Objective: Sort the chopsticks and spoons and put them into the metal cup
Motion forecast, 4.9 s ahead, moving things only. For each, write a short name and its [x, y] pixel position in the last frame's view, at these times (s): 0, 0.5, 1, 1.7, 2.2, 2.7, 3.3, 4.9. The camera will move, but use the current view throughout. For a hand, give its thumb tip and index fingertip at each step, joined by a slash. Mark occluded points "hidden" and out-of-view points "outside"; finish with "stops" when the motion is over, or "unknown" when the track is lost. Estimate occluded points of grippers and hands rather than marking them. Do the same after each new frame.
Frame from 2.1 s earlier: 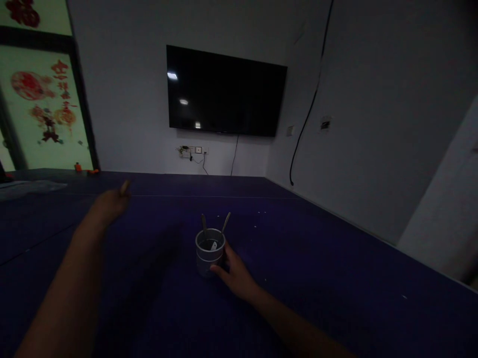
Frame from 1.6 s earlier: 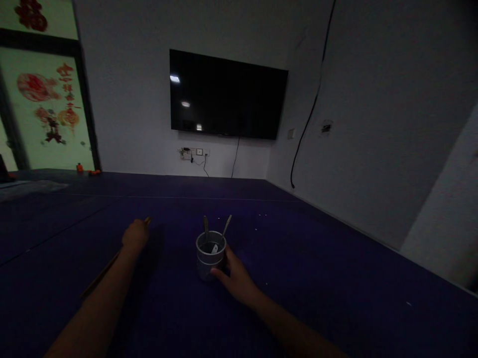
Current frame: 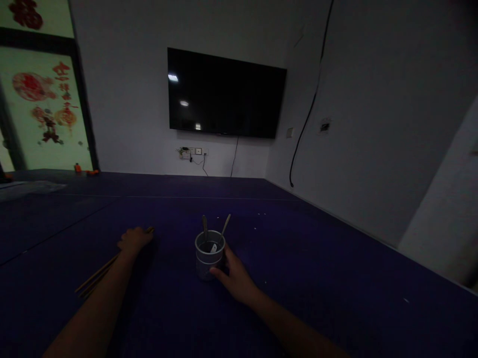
bundle of wooden chopsticks: hidden hidden [132, 252] [123, 260] stops
bunch of white and metal spoons: [214, 242] [214, 242] [214, 242] [214, 242] [221, 236] [221, 236] [219, 237] [166, 198]

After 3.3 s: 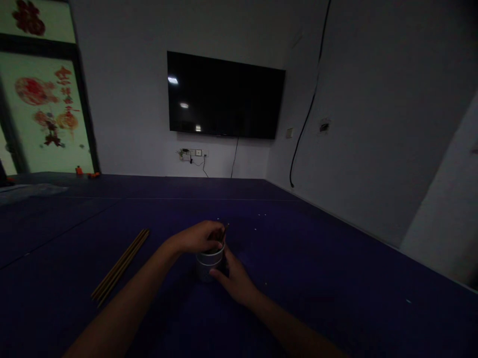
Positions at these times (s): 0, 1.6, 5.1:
metal cup: [211, 260] [210, 257] [180, 220]
bunch of white and metal spoons: [220, 239] [166, 200] [146, 255]
left hand: [222, 248]/[223, 246] [167, 191]/[164, 192] [149, 236]/[144, 234]
right hand: [210, 272]/[217, 238] [211, 273]/[219, 239] [178, 230]/[195, 207]

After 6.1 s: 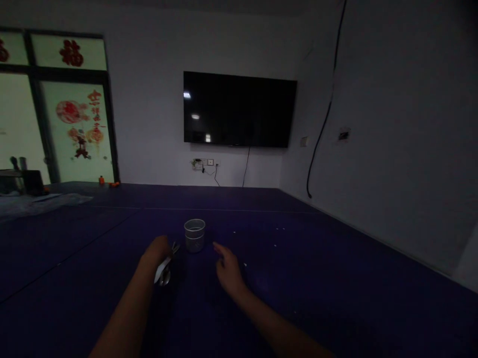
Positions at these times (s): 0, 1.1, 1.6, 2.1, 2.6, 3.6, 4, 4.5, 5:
bundle of wooden chopsticks: hidden [143, 278] [143, 278] [142, 275] [142, 273] [146, 266] stops
right hand: [218, 261]/[213, 245] [242, 316]/[235, 323] [241, 316]/[235, 323] [243, 315]/[228, 320] stops

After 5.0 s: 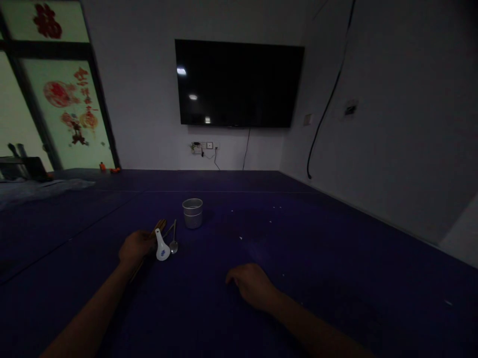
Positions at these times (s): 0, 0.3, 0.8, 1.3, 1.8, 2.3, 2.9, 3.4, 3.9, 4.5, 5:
bundle of wooden chopsticks: [147, 241] [147, 241] [148, 239] [144, 240] [139, 244] [139, 242] [136, 239] [134, 237] [144, 229] [221, 265] [217, 258]
right hand: [237, 280]/[224, 285] [237, 281]/[224, 285] [237, 280]/[223, 285] [236, 281]/[223, 285] [236, 281]/[222, 285] [236, 280]/[222, 285] [236, 282]/[222, 285] [236, 281]/[221, 284] [236, 281]/[221, 285] [240, 269]/[224, 247] [223, 299]/[214, 261]

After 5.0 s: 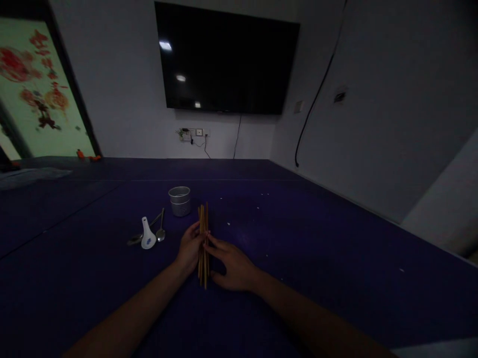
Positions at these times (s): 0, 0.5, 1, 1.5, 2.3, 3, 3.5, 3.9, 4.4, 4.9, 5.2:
left hand: [208, 232]/[202, 221] [210, 239]/[210, 223] [206, 243]/[213, 225] [204, 242]/[213, 227] [205, 243]/[213, 230] [204, 244]/[214, 232] [200, 239]/[208, 234] [201, 243]/[208, 235] [203, 244]/[207, 234] [203, 245]/[212, 240] [204, 244]/[211, 240]
right hand: [211, 279]/[202, 246] [205, 299]/[203, 248] [205, 298]/[201, 250] [204, 300]/[200, 251] [204, 296]/[200, 253] [204, 295]/[201, 256] [204, 295]/[203, 252] [204, 295]/[202, 251] [205, 291]/[202, 251] [204, 293]/[201, 253] [204, 293]/[200, 255]

